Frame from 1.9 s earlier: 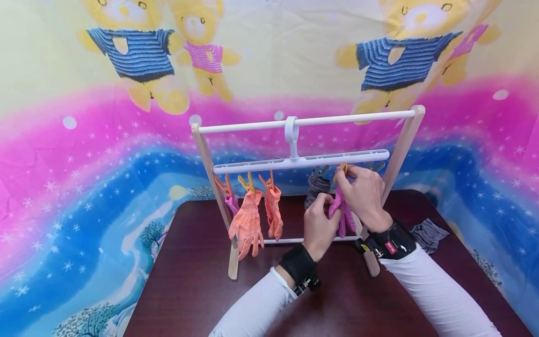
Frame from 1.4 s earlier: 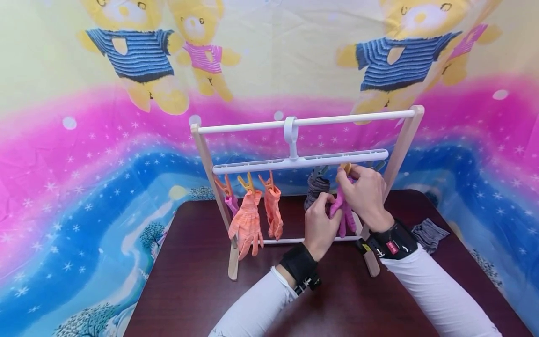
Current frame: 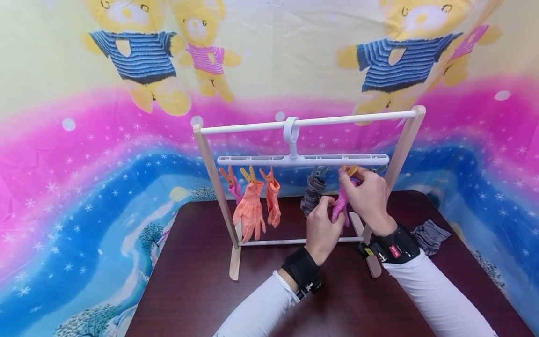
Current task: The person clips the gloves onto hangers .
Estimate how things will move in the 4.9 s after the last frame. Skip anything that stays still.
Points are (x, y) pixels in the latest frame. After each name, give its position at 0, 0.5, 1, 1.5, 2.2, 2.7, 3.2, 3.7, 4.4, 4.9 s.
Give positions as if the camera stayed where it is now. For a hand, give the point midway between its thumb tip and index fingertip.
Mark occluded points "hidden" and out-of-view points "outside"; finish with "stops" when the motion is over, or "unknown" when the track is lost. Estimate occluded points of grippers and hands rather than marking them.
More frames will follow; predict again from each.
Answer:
left hand: (343, 207) (342, 210) (342, 213) (341, 215) (341, 222) (339, 228) (337, 235) (325, 239) (317, 244) (317, 249)
right hand: (347, 175) (343, 180) (343, 183) (343, 196) (341, 209) (341, 218) (339, 230) (336, 239) (335, 247) (337, 249)

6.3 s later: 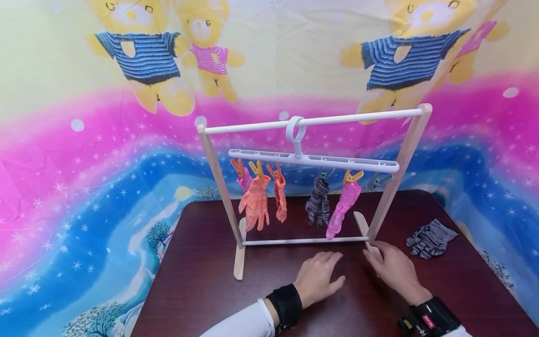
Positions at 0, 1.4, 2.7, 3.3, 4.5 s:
gray striped glove: (431, 239) (433, 235) (418, 244) (414, 239) (412, 233)
left hand: (346, 266) (370, 278) (369, 276) (371, 264) (376, 238)
right hand: (370, 248) (415, 242) (425, 246) (420, 238) (418, 234)

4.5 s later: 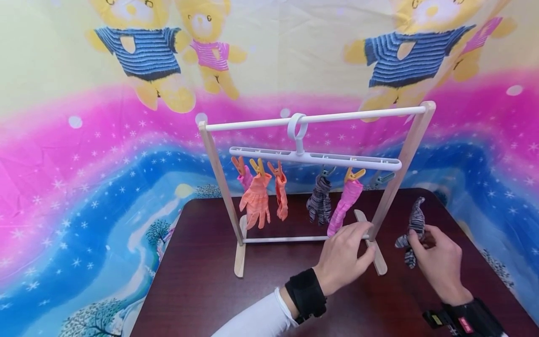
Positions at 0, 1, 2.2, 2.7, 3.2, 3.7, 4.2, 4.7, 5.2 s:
gray striped glove: (414, 232) (404, 229) (386, 230) (382, 234) (377, 247) (378, 239) (378, 238) (378, 236) (379, 232)
left hand: (377, 236) (381, 210) (390, 194) (390, 186) (390, 179) (388, 172) (391, 168) (396, 168) (397, 173)
right hand: (419, 233) (408, 231) (390, 230) (387, 232) (385, 233) stops

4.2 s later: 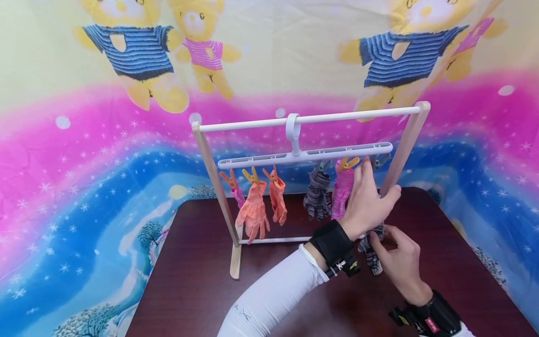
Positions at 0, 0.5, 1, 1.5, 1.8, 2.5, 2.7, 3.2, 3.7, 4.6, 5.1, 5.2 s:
gray striped glove: (374, 238) (374, 237) (375, 232) stops
left hand: (386, 168) (392, 168) (392, 173) (396, 184) (394, 189) (387, 192) (387, 191) (380, 191) stops
right hand: (378, 233) (378, 232) (377, 234) (377, 237) (377, 238) (380, 235) (379, 235) (381, 236) (381, 239) (381, 245) (382, 241) (383, 240)

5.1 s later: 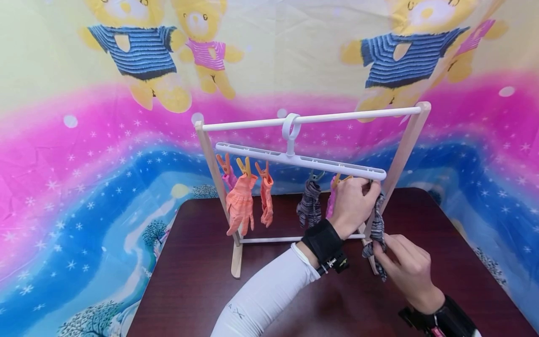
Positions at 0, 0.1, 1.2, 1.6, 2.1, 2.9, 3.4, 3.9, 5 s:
gray striped glove: (376, 230) (376, 229) (379, 226) (378, 226) (377, 226) (378, 228) (379, 226) (376, 224) (364, 217)
left hand: (377, 190) (377, 190) (380, 192) (381, 192) (383, 192) (379, 195) (381, 192) (379, 197) (371, 208)

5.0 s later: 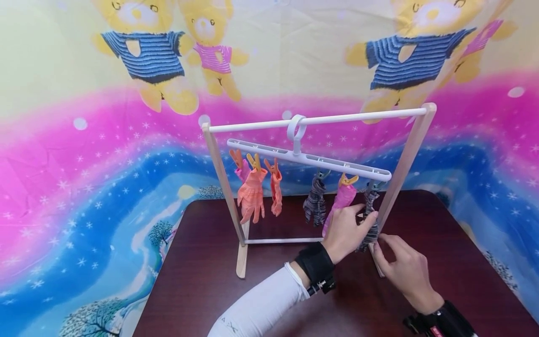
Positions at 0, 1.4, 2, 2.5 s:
left hand: (376, 209) (364, 224) (359, 235) (349, 242)
right hand: (382, 242) (378, 248) (375, 249) (375, 252)

